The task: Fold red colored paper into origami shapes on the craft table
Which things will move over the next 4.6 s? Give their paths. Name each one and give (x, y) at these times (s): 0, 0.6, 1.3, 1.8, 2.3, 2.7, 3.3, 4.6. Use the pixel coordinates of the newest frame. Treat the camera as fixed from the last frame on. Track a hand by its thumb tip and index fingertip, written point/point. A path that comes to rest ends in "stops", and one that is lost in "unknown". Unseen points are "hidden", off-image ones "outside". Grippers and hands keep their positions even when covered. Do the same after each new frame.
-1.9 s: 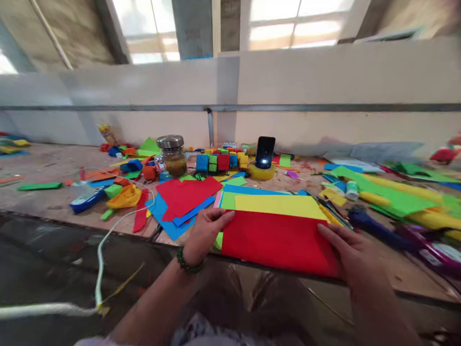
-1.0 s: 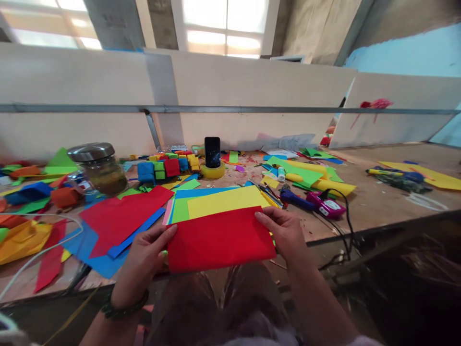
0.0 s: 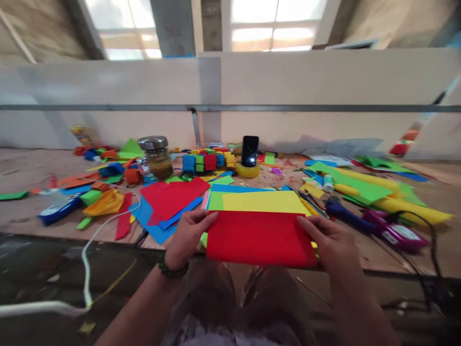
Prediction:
red paper sheet: (261, 238) (259, 238) (259, 238) (253, 241) (247, 213) (244, 220) stops
left hand: (219, 213)/(219, 219) (219, 214)/(216, 218) (219, 215)/(215, 221) (215, 217)/(211, 221) (222, 201)/(214, 206) (215, 205)/(211, 207) (232, 214)/(232, 215) (237, 218)/(239, 214)

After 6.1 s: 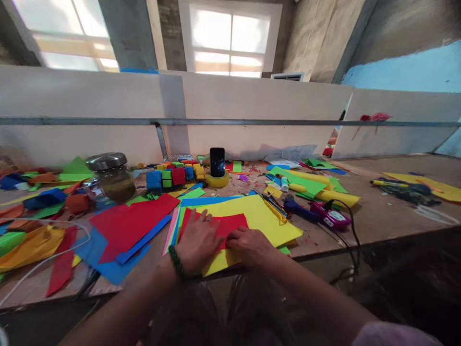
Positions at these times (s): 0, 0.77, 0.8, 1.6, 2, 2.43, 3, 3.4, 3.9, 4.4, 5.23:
red paper sheet: (218, 228) (213, 230) (213, 231) (215, 230) (214, 231) (214, 232) (213, 232) (221, 238) (222, 252) (215, 265) (222, 242)
left hand: (222, 236)/(219, 228) (209, 292)/(197, 247) (208, 293)/(196, 247) (225, 282)/(216, 246) (224, 290)/(217, 249) (199, 284)/(192, 251) (183, 257)/(182, 249) (195, 254)/(197, 243) (193, 253)/(193, 242) (223, 323)/(230, 262) (171, 231)/(173, 226)
right hand: (234, 249)/(230, 249) (239, 247)/(226, 247) (239, 247)/(226, 247) (226, 258)/(219, 253) (237, 250)/(227, 253) (258, 248)/(242, 251) (248, 236)/(242, 235) (233, 224)/(240, 216) (236, 245)/(242, 241) (232, 234)/(229, 233) (257, 224)/(261, 219)

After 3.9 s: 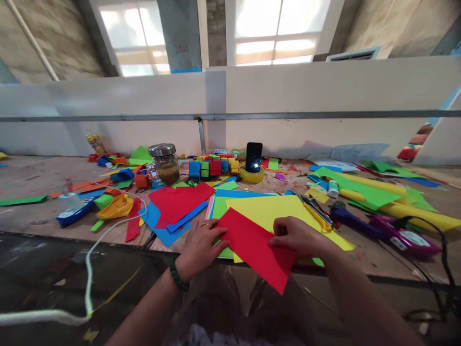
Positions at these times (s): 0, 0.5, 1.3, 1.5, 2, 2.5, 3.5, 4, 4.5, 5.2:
red paper sheet: (255, 246) (247, 255) (260, 234) (266, 241) (269, 243) (270, 244) (258, 249) (258, 238) (254, 231) (246, 231)
left hand: (228, 240)/(227, 230) (253, 309)/(263, 256) (215, 214)/(215, 211) (220, 214)/(218, 215) (226, 212)/(226, 219) (226, 213)/(224, 222) (226, 227)/(222, 224) (224, 220)/(216, 208) (250, 235)/(257, 237) (258, 237)/(266, 225)
right hand: (269, 242)/(277, 240) (267, 230)/(263, 230) (299, 224)/(303, 221) (306, 227)/(309, 225) (310, 228)/(317, 226) (308, 230)/(315, 229) (307, 228)/(304, 232) (295, 213)/(294, 219) (274, 218)/(272, 221) (262, 249)/(258, 247)

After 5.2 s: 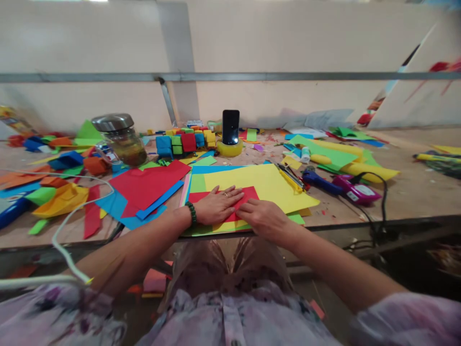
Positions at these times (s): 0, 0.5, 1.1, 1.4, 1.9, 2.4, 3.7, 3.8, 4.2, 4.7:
red paper sheet: (226, 205) (226, 206) (225, 205) (224, 205) (226, 205) (225, 205) (207, 185) (207, 190) (232, 204) (230, 208)
left hand: (238, 208)/(246, 196) (236, 208)/(246, 195) (237, 208)/(247, 195) (236, 198)/(244, 187) (239, 203)/(247, 191) (217, 262)/(221, 219) (184, 205)/(169, 177) (189, 212)/(169, 182) (207, 234)/(182, 196) (200, 207)/(190, 175)
right hand: (242, 219)/(239, 217) (268, 224)/(258, 222) (268, 217)/(249, 215) (235, 224)/(228, 223) (278, 221)/(268, 224) (280, 222)/(271, 227) (236, 168)/(222, 162) (241, 172)/(228, 166) (258, 189)/(253, 194) (260, 201)/(257, 210)

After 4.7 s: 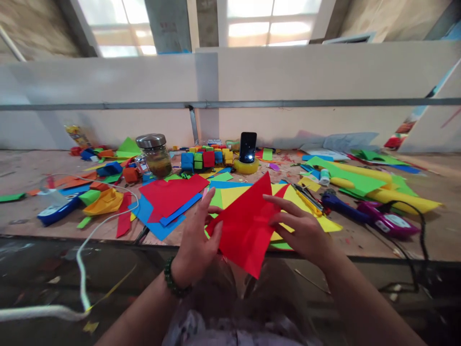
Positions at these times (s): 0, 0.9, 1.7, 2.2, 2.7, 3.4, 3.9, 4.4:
red paper sheet: (246, 224) (267, 237) (250, 240) (242, 222) (244, 224) (251, 224) (255, 229) (254, 229)
left hand: (218, 220)/(213, 189) (223, 228)/(254, 224) (212, 248)/(223, 249) (213, 228)/(207, 233) (210, 228)/(208, 228) (216, 211)/(218, 209) (217, 211)/(212, 219) (215, 209)/(214, 216)
right hand: (276, 220)/(272, 229) (279, 237)/(267, 222) (278, 234)/(275, 228) (272, 221)/(284, 233) (259, 219)/(267, 212) (277, 217)/(275, 206) (281, 216)/(281, 209) (283, 215)/(284, 212)

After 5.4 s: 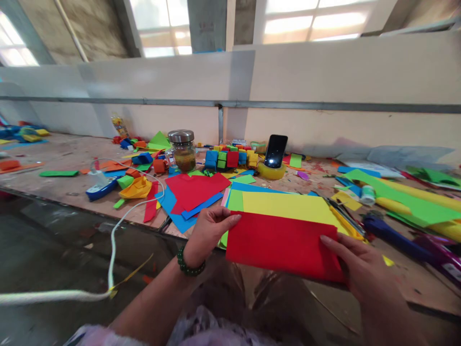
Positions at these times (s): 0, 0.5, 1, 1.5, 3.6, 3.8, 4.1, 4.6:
red paper sheet: (282, 246) (280, 246) (273, 241) (275, 246) (267, 227) stops
left hand: (243, 216)/(237, 221) (241, 217)/(234, 224) (238, 217)/(229, 219) (232, 220)/(224, 221) (248, 219)/(256, 223) (254, 217)/(266, 220) (249, 211)/(267, 219) (253, 213)/(265, 219)
right hand: (319, 236)/(317, 232) (316, 236)/(316, 233) (316, 233)/(312, 234) (328, 229)/(324, 229) (296, 219)/(292, 221) (296, 219)/(293, 219) (290, 216)/(278, 219) (261, 237)/(258, 240)

